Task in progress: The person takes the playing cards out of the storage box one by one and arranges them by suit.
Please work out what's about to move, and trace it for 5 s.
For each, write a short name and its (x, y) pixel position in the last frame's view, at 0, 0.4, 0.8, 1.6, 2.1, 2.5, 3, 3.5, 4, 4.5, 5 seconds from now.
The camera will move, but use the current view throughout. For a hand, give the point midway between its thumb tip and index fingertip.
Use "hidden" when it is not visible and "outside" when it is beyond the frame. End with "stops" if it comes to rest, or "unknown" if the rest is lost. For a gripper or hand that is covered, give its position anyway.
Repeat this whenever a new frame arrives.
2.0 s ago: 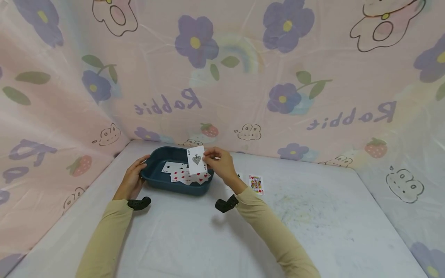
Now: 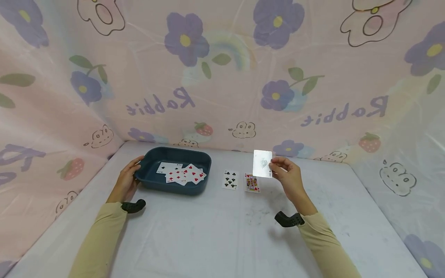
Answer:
ace of spades card: (262, 164) (275, 171) (278, 175) (275, 183) stops
right hand: (273, 163) (284, 171) (288, 175) (284, 181) (284, 183) (286, 184) (284, 176) (275, 169) (264, 164) (243, 162) (223, 158)

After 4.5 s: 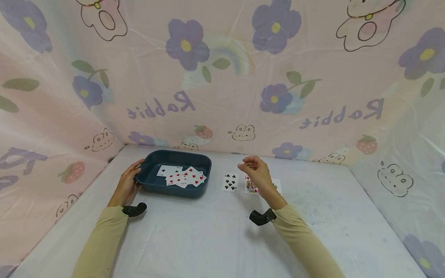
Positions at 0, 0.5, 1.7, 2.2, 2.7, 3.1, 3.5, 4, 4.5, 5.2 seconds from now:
five of hearts card: (195, 177) (195, 177) (195, 177) (195, 177) (195, 177) (195, 177) (180, 177) stops
right hand: (243, 164) (223, 160) (190, 166) (186, 172) (190, 176) (190, 176) (187, 176) (187, 177) (183, 177) (188, 175)

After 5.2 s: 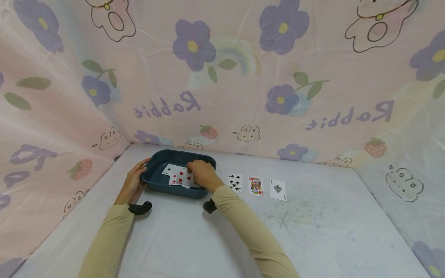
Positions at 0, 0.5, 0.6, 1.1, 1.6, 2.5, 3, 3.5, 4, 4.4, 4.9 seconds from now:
five of hearts card: (186, 179) (184, 172) (184, 170) (188, 164) (190, 161) (212, 162) (234, 167) (250, 179) (260, 196) (260, 206) (260, 211)
right hand: (193, 175) (192, 171) (192, 170) (195, 165) (199, 161) (220, 163) (241, 168) (257, 182) (266, 199) (268, 209) (268, 214)

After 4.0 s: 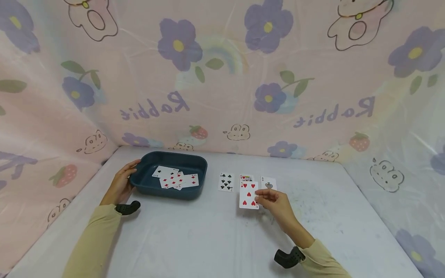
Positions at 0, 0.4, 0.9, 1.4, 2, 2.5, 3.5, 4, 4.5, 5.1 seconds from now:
five of hearts card: (249, 195) (249, 205) (249, 208) (248, 209) (243, 213) stops
right hand: (257, 197) (259, 207) (259, 212) (259, 214) (259, 209) (257, 197) (225, 178) (209, 173) (196, 172) (186, 169)

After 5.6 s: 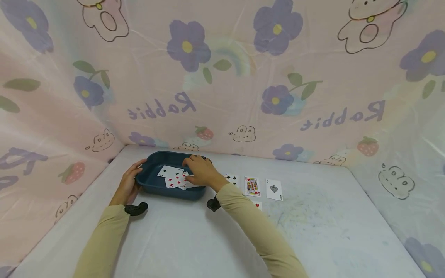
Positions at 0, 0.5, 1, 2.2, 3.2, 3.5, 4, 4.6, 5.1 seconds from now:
six of diamonds card: (177, 180) (177, 180) (177, 180) (175, 181) (173, 173) (176, 171) (180, 171) (184, 161) (191, 159)
right hand: (185, 172) (182, 177) (181, 180) (180, 176) (178, 172) (180, 171) (185, 169) (190, 165) (198, 163)

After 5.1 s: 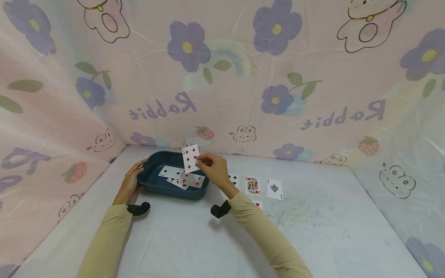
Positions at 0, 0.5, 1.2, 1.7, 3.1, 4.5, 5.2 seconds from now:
six of diamonds card: (191, 158) (199, 158) (230, 158) (256, 161) (298, 177) (299, 192) (298, 193)
right hand: (198, 162) (207, 161) (239, 162) (266, 166) (309, 181) (310, 195) (311, 195)

